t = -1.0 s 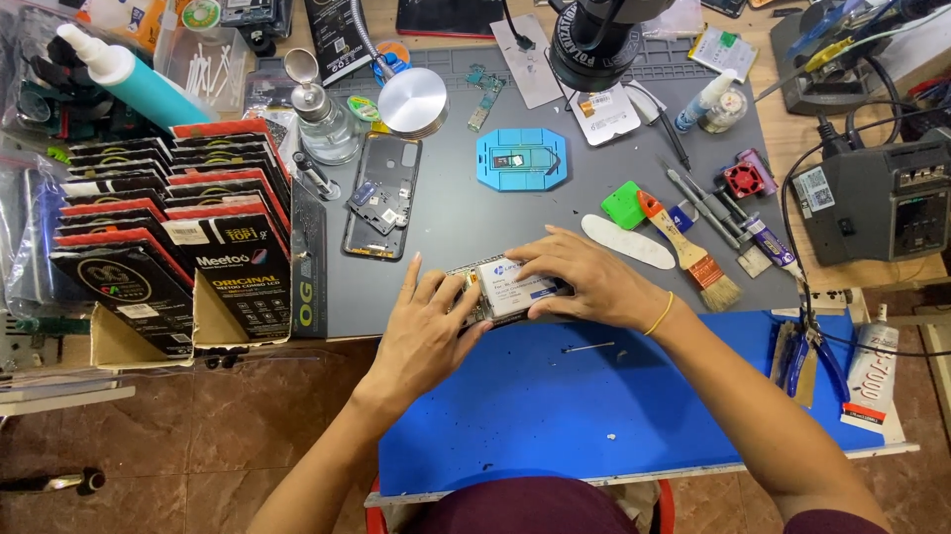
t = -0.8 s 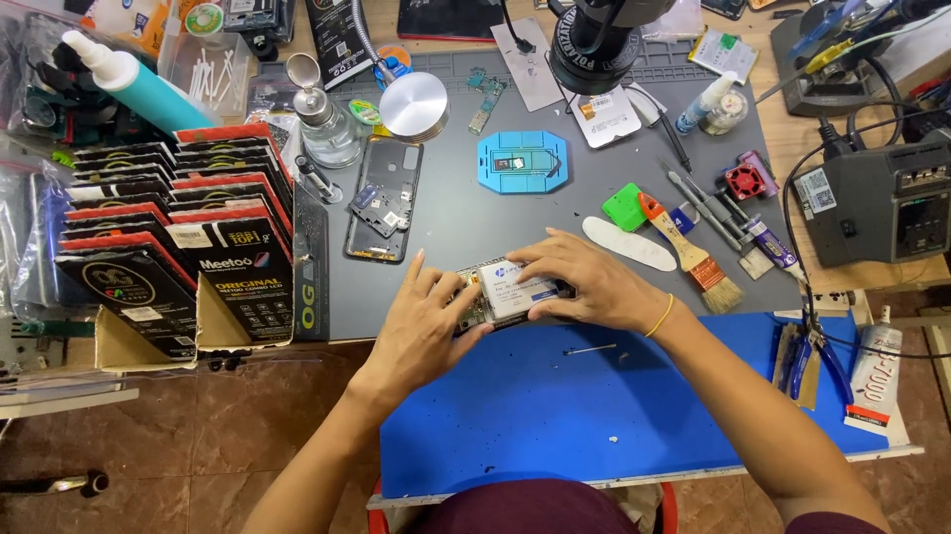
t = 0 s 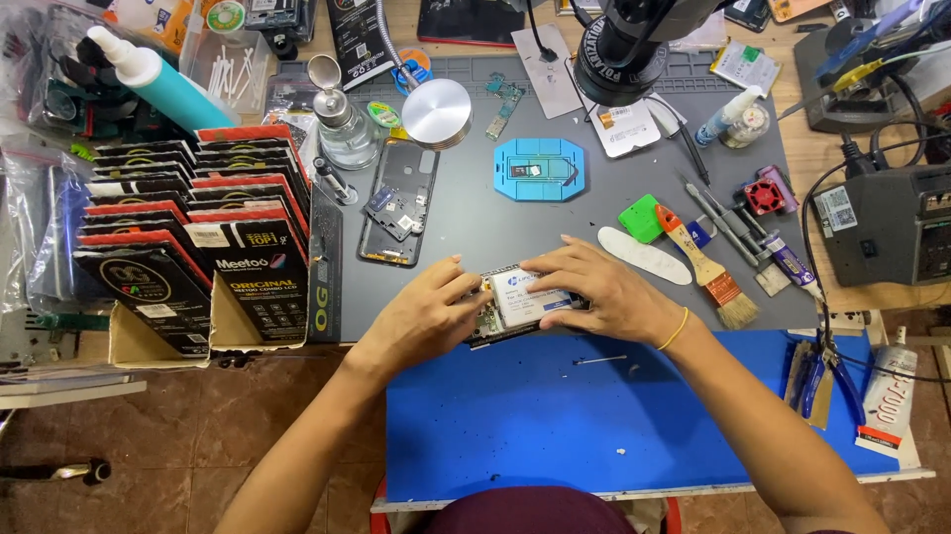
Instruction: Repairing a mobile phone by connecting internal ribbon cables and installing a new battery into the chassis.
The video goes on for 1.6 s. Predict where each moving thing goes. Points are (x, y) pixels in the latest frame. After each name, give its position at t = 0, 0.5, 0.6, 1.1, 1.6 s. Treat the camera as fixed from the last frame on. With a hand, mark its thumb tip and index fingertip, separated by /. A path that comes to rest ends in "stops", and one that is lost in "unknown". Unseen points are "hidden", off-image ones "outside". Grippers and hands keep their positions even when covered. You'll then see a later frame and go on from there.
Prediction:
left hand: (479, 303)/(484, 299) (477, 305)/(480, 297) (479, 309)/(480, 297) (486, 326)/(486, 302) (480, 330)/(485, 302)
right hand: (534, 324)/(529, 292) (533, 320)/(532, 297) (533, 319)/(531, 297) (531, 320)/(528, 302) (512, 341)/(498, 311)

